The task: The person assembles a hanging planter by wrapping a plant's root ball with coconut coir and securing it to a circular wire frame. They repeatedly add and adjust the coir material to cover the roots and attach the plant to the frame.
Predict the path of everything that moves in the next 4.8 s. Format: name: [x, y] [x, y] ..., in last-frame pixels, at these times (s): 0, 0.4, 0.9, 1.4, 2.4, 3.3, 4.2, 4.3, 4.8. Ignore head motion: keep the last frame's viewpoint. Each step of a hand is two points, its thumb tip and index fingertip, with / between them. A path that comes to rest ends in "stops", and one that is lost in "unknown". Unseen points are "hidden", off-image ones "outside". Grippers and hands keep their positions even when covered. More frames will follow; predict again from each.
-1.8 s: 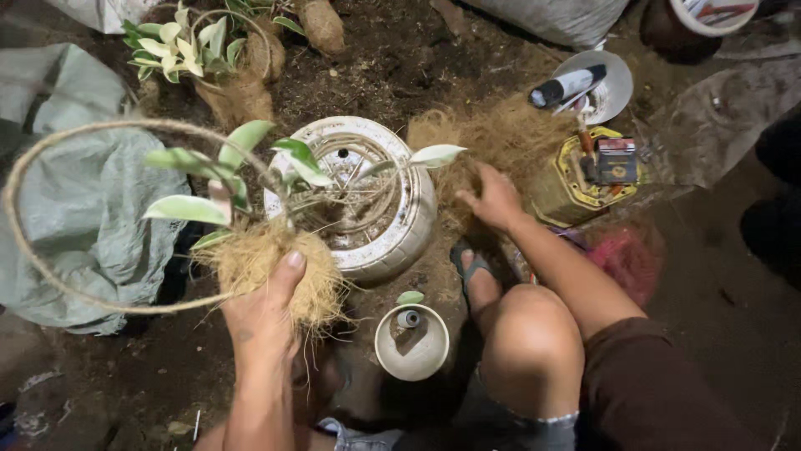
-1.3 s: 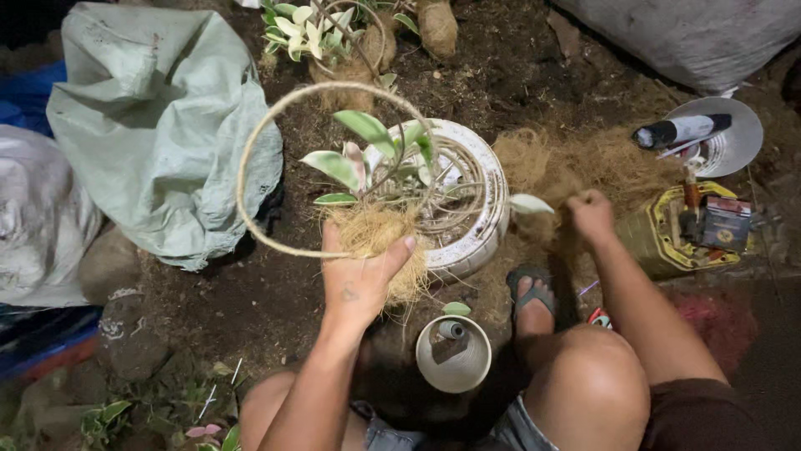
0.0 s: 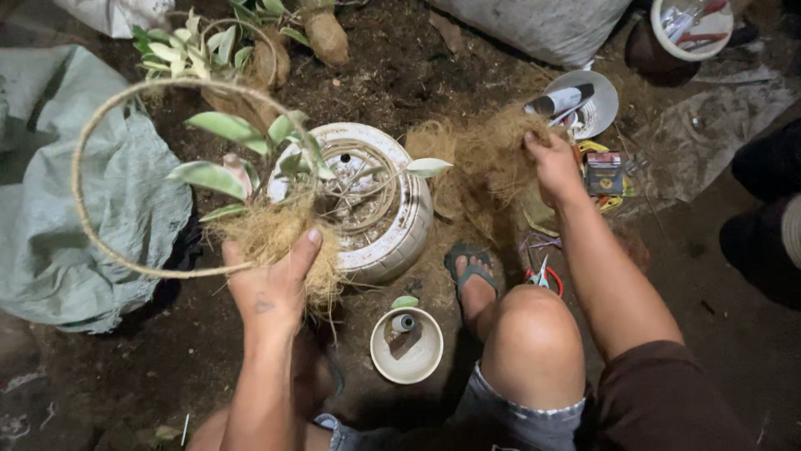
variegated plant with coir-wrapped root ball and hoop: [275, 234] [266, 240] [261, 248] [283, 232] [250, 242] [260, 252] [263, 242] [258, 244] [221, 241]
tuft of brown coconut coir: [511, 140] [484, 146] [484, 146] [506, 143] [489, 141] [504, 145] [529, 119] [537, 107] [538, 137]
left hand: [311, 235]/[261, 213] [303, 238]/[251, 213] [300, 249]/[254, 229] [320, 240]/[267, 215] [289, 246]/[233, 224] [294, 261]/[257, 229] [298, 254]/[279, 230] [294, 248]/[247, 222] [259, 235]/[207, 212]
right hand: [527, 136]/[522, 125] [509, 159]/[539, 132] [443, 198]/[447, 202] [528, 150]/[523, 158] [490, 145]/[488, 134] [506, 154]/[511, 149] [537, 133]/[535, 118] [549, 120]/[541, 113] [546, 128]/[543, 118]

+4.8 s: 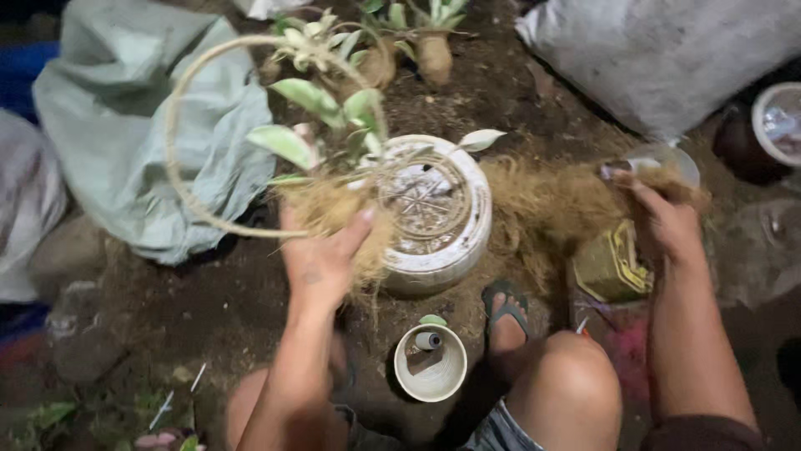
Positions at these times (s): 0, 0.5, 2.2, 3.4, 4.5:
variegated plant with coir-wrapped root ball and hoop: [332, 210] [324, 210] [332, 167] [276, 309] [135, 306]
tuft of brown coconut coir: [645, 188] [625, 189] hidden hidden hidden
left hand: [367, 214]/[326, 182] [357, 217]/[312, 188] [363, 206]/[324, 173] [208, 398]/[223, 334] [187, 311]/[176, 294]
right hand: [642, 184]/[640, 174] [634, 186]/[632, 182] [712, 190]/[714, 197] outside [710, 78]/[678, 97]

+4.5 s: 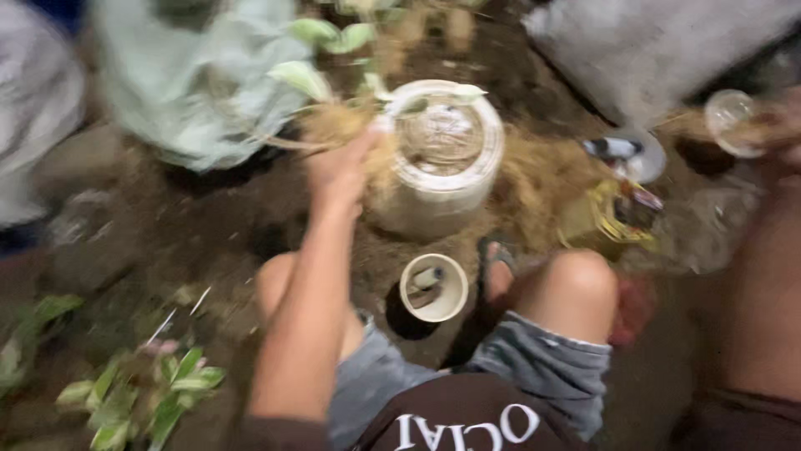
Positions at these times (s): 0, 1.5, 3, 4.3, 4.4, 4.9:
variegated plant with coir-wrapped root ball and hoop: [338, 123] [481, 128] [503, 131] [517, 161] [514, 163] [519, 159]
tuft of brown coconut coir: hidden [636, 227] [619, 176] [529, 165] stops
left hand: [375, 139]/[361, 131] [507, 140]/[477, 109] [532, 159]/[491, 118] [495, 210]/[480, 168] [491, 208]/[481, 164] [495, 203]/[480, 120]
right hand: outside/[790, 91] [646, 229]/[654, 215] [631, 195]/[613, 167] [535, 167]/[529, 164] [529, 173]/[521, 173] [532, 171]/[535, 149]

